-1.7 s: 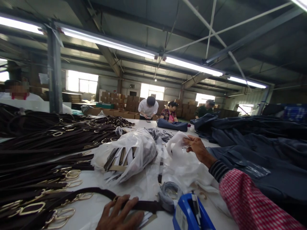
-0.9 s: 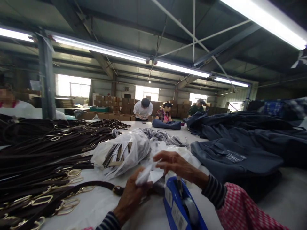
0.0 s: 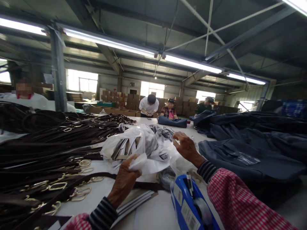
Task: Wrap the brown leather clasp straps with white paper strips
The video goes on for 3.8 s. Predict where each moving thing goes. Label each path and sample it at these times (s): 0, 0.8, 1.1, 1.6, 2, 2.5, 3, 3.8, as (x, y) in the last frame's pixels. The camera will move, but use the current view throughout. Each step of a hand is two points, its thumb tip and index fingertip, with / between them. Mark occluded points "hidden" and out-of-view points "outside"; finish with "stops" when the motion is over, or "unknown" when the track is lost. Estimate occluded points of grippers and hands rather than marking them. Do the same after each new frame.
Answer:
white paper strip: (146, 165) (140, 174) (140, 173) (148, 163) (155, 145) hidden hidden hidden
coiled paper-wrapped strap: hidden (175, 153) (172, 130) hidden hidden hidden hidden hidden
left hand: (142, 172)/(142, 168) (135, 184)/(135, 178) (135, 181)/(134, 173) (145, 166)/(141, 160) unknown
right hand: (175, 139)/(172, 140) (171, 155)/(174, 153) (172, 123)/(173, 127) (175, 168)/(166, 149) (177, 143)/(178, 140) (188, 152)/(183, 145) (190, 158)/(181, 153) (190, 169)/(192, 171)

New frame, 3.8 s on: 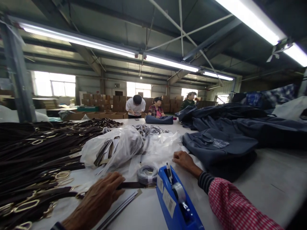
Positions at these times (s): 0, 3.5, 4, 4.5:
right hand: (174, 161)/(175, 162) outside unknown

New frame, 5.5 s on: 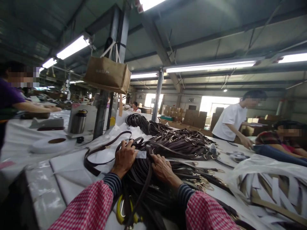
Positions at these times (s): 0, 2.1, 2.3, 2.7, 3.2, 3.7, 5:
white paper strip: (140, 155) hidden hidden (139, 185) (140, 189) (139, 188) (125, 172)
bundle of brown leather straps: (146, 172) (164, 170) (173, 178) (161, 172) (154, 171) (152, 169) (166, 180)
right hand: (153, 163)/(149, 158) (175, 163)/(172, 161) (185, 159)/(180, 158) (172, 149)/(168, 149) (155, 149)/(157, 148) (156, 142)/(157, 145) (190, 144)/(191, 144)

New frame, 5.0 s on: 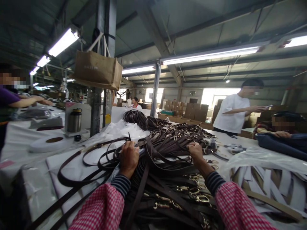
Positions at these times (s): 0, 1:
bundle of brown leather straps: (158, 176) outside

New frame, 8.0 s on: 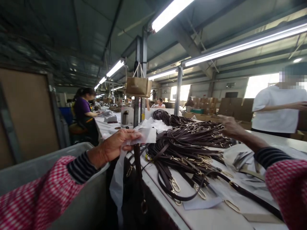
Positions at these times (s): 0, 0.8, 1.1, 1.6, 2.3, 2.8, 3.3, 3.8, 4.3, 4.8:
white paper strip: (126, 150) (167, 188) outside (160, 205) (139, 228) (154, 227) (149, 221) (154, 218) (160, 220) (159, 229)
brown leather strap with gold clasp: (139, 172) (195, 209) (193, 223) (207, 197) (177, 196) (200, 190) (187, 158) (190, 144) (192, 145) (194, 146)
left hand: (146, 137)/(144, 139) (169, 185)/(165, 195) (163, 206)/(157, 214) outside (158, 209)/(160, 188) (167, 217)/(157, 221) (162, 210)/(158, 213) (166, 199)/(166, 211) (171, 210)/(169, 223) (170, 206)/(171, 227)
right hand: (221, 129)/(217, 119) (188, 181)/(181, 187) (184, 195)/(173, 197) (192, 171)/(194, 178) (161, 196)/(167, 202) (201, 150)/(186, 159) (193, 116)/(182, 129) (198, 100)/(187, 115) (200, 104)/(189, 117) (201, 107)/(191, 120)

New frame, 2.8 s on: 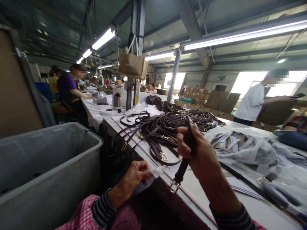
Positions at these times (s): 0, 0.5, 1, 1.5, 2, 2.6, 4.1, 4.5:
white paper strip: (148, 179) (144, 176) (149, 173) (153, 174) (152, 179) (150, 175) (153, 181) (156, 172)
brown leather strap with gold clasp: (187, 150) (181, 128) (184, 117) (186, 118) (187, 119) (187, 122) (188, 126) (191, 132)
left hand: (158, 172)/(150, 176) (155, 168)/(151, 171) (159, 161)/(157, 169) (162, 167)/(159, 176) (162, 165)/(161, 178) (163, 166)/(157, 176) (171, 172)/(167, 179) (167, 159)/(168, 166)
right hand: (192, 122)/(178, 131) (190, 94)/(179, 105) (197, 78)/(185, 91) (198, 82)/(187, 94) (199, 86)/(188, 96) (201, 87)/(189, 99) (202, 92)/(190, 103) (205, 106)/(194, 111)

